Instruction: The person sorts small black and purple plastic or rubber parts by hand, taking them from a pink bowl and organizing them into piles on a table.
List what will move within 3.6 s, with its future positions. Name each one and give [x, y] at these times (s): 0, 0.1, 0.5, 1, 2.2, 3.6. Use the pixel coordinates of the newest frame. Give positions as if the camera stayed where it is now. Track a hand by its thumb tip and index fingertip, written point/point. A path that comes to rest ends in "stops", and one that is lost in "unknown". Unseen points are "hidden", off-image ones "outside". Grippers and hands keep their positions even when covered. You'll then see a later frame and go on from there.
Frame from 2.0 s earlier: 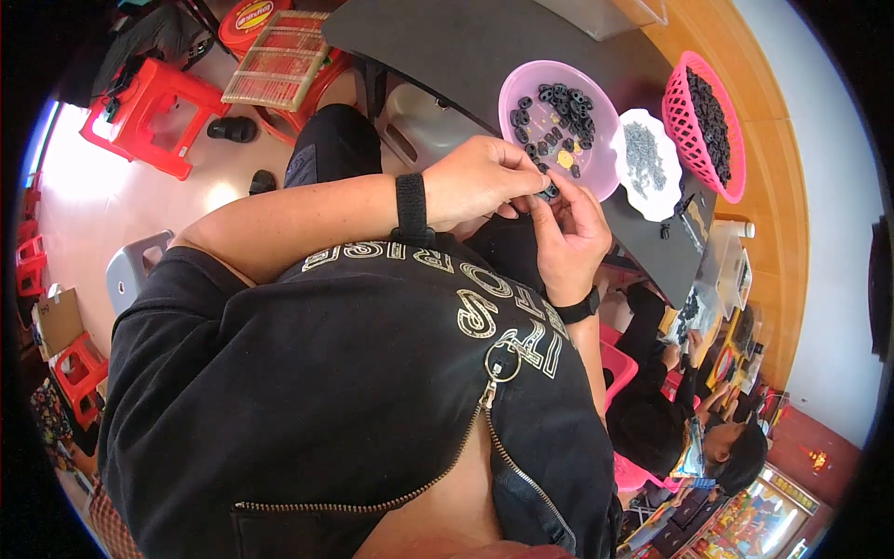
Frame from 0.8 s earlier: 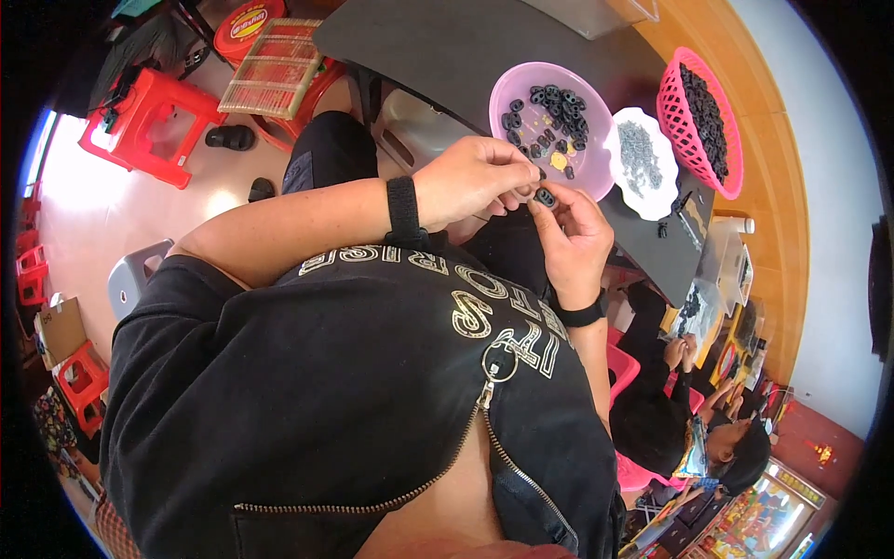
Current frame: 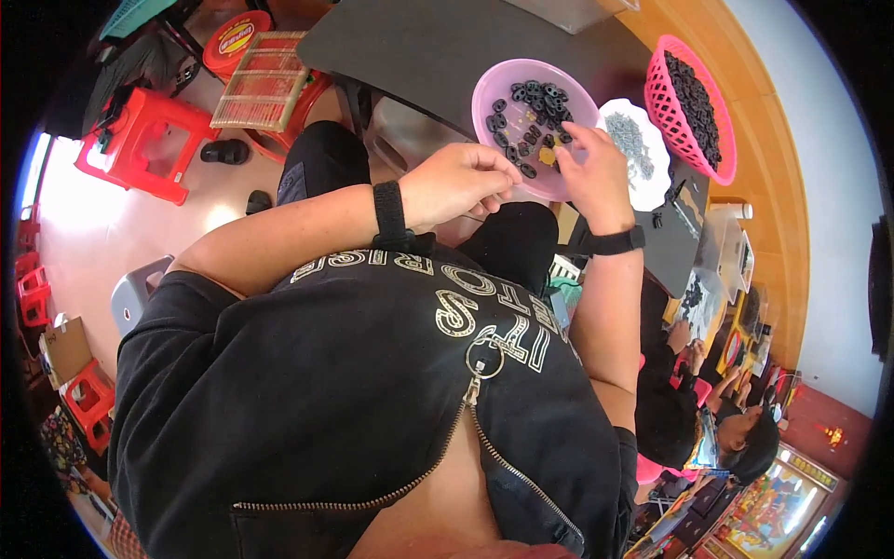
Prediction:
small black plastic insert: [549, 141] [549, 141] [547, 142] [549, 171] hidden hidden
left hand: [511, 180]/[520, 185] [511, 182]/[520, 186] [509, 177]/[519, 185] [517, 179]/[524, 184] [517, 157]/[518, 166] [518, 168]/[525, 161]
right hand: [565, 148]/[571, 126] [557, 149]/[559, 127] [555, 148]/[553, 140] [558, 173]/[555, 164] [644, 175]/[642, 175] [604, 174]/[603, 161]

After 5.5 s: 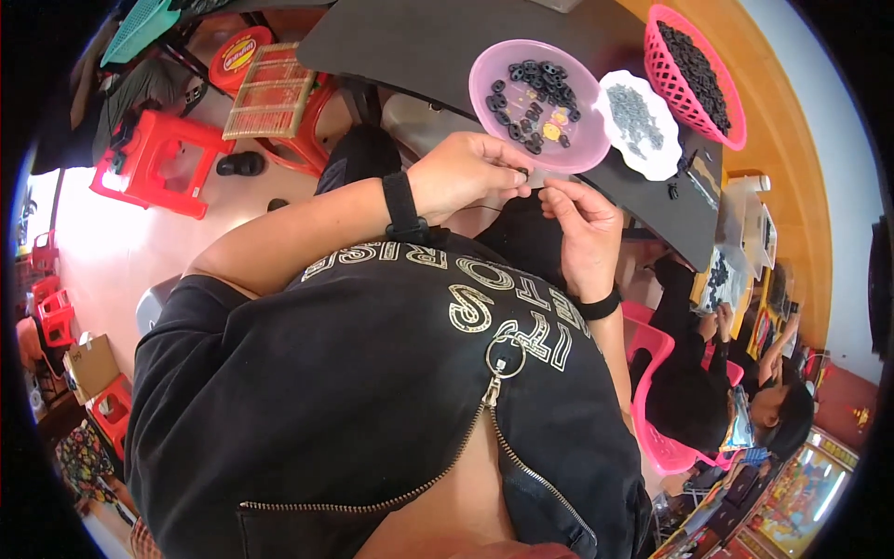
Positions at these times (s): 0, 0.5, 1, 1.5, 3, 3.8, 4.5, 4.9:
small black plastic insert: [522, 173] [529, 175] [525, 178] [527, 183] [525, 144] [530, 164] [526, 164] hidden
black oval plastic cord lock: hidden hidden hidden hidden [532, 152] [549, 159] [534, 163] [531, 149]
left hand: [523, 175]/[531, 168] [524, 175]/[528, 179] [520, 178]/[523, 184] [517, 182]/[520, 184] [519, 144]/[526, 146] [522, 161]/[524, 168] [520, 165]/[523, 172] [516, 151]/[523, 156]
right hand: [550, 194]/[546, 181] [547, 176]/[541, 173] [540, 175]/[535, 176] [536, 178]/[537, 188] [539, 155]/[542, 142] [560, 156]/[553, 142] [542, 159]/[538, 147] [527, 166]/[533, 138]

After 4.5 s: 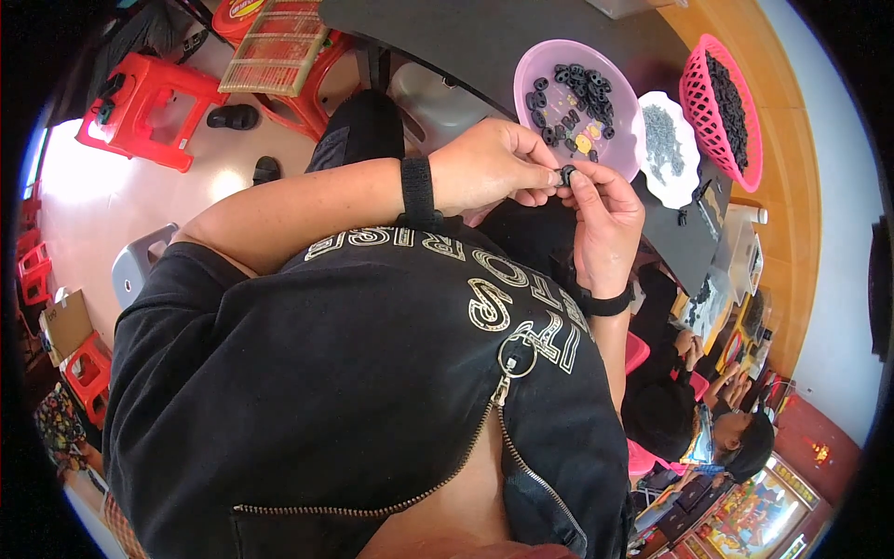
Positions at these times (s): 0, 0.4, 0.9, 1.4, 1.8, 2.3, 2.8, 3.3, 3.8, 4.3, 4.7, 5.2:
left hand: [553, 176]/[553, 182] [552, 160]/[556, 165] [555, 159]/[556, 171] [562, 162]/[560, 171] [562, 160]/[559, 173] [560, 167]/[555, 180] [560, 170]/[554, 184] [560, 169]/[560, 178] [555, 158]/[559, 166] [538, 160]/[549, 165] [541, 174]/[554, 184] [535, 174]/[547, 187]
right hand: [577, 175]/[574, 161] [559, 178]/[571, 151] [557, 179]/[577, 148] [556, 181]/[576, 152] [554, 184]/[571, 152] [550, 180]/[566, 162] [553, 181]/[566, 165] [549, 185]/[564, 159] [554, 193]/[569, 171] [680, 157]/[685, 146] [594, 142]/[595, 130] [579, 134]/[580, 125]

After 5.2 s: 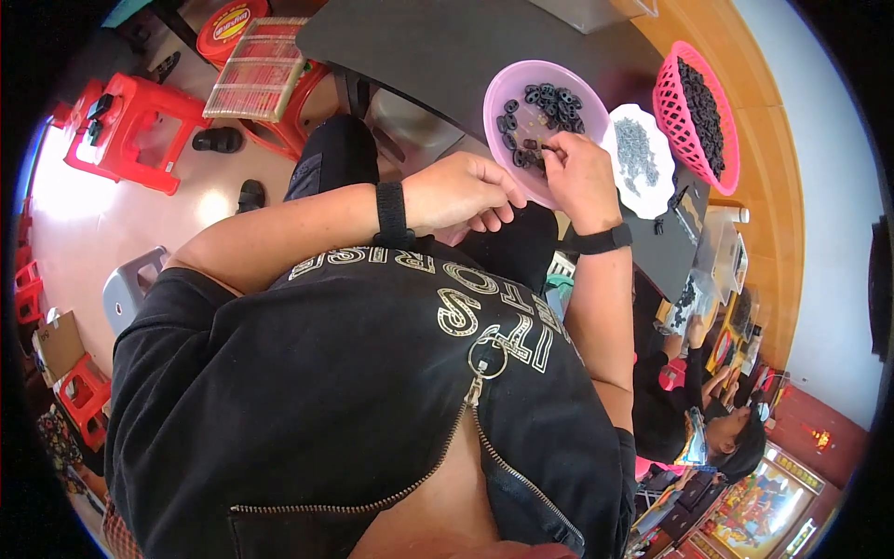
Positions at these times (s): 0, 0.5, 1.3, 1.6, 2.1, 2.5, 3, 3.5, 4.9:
small black plastic insert: [542, 147] [529, 205] [519, 202] [522, 202] [523, 202] [533, 195] [530, 205] [525, 213] [521, 204]
left hand: [507, 196]/[519, 207] [522, 201]/[526, 204] [520, 196]/[515, 200] [521, 193]/[521, 199] [525, 191]/[524, 196] [530, 187]/[525, 192] [524, 195]/[522, 202] stops
right hand: [551, 152]/[551, 143] [534, 208]/[534, 207] [630, 176]/[635, 170] [633, 173]/[637, 171] [647, 171]/[653, 160] [564, 193]/[570, 173] [546, 204]/[549, 181] [537, 206]/[539, 190] [523, 153]/[529, 144]

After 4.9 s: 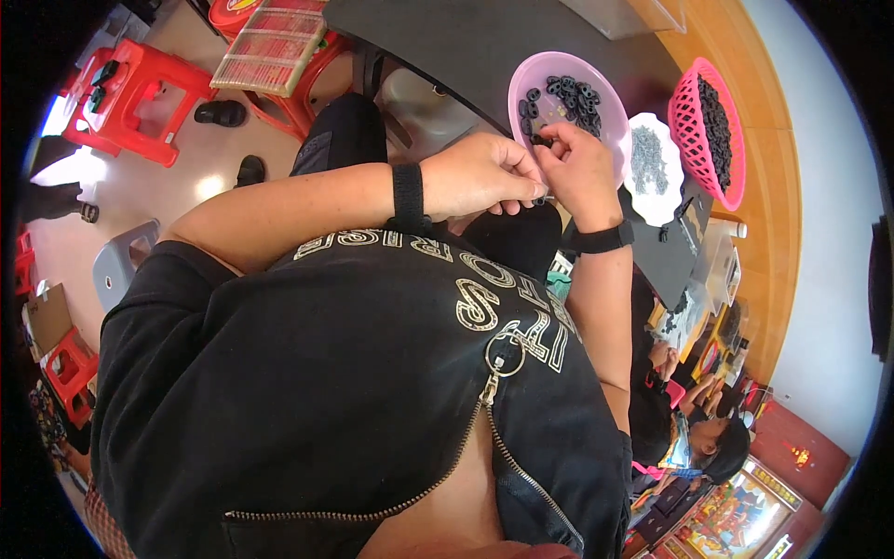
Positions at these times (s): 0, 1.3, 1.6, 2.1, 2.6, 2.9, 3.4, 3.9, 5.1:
black oval plastic cord lock: [542, 141] [580, 206] [570, 204] [566, 202] [553, 201] [557, 198] [555, 202] stops
right hand: [542, 150]/[549, 141] [588, 208]/[586, 196] [573, 209]/[570, 189] [572, 206]/[569, 188] [559, 207]/[557, 187] [541, 211]/[558, 180] [542, 213]/[561, 181] [557, 210]/[559, 188] [537, 211]/[559, 181]

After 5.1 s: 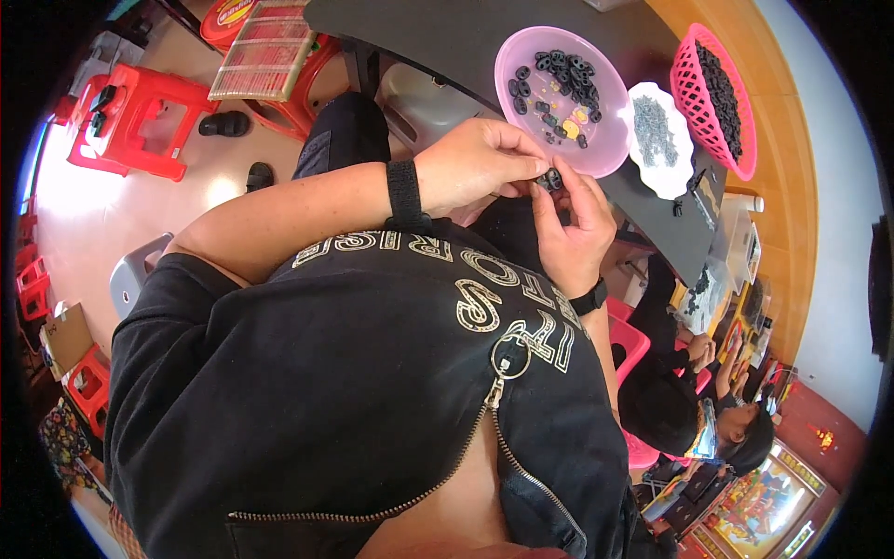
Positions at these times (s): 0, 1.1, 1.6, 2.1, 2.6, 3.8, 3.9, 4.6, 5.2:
black oval plastic cord lock: [550, 179] [550, 186] [552, 188] [548, 191] [549, 192] [758, 133] hidden hidden hidden
small black plastic insert: hidden hidden hidden hidden hidden hidden hidden [578, 119] [528, 167]
left hand: [545, 166]/[546, 168] [541, 183]/[533, 191] [545, 178]/[538, 189] [547, 180]/[539, 189] [548, 180]/[540, 190] [533, 160]/[536, 170] [525, 156]/[530, 163] [518, 151]/[527, 158] [530, 154]/[530, 163]
right hand: [540, 190]/[559, 157] [538, 196]/[553, 157] [537, 196]/[555, 158] [531, 198]/[548, 160] [531, 194]/[545, 166] [723, 140]/[724, 133] [678, 132]/[679, 123] [583, 126]/[587, 112] [633, 141]/[635, 124]

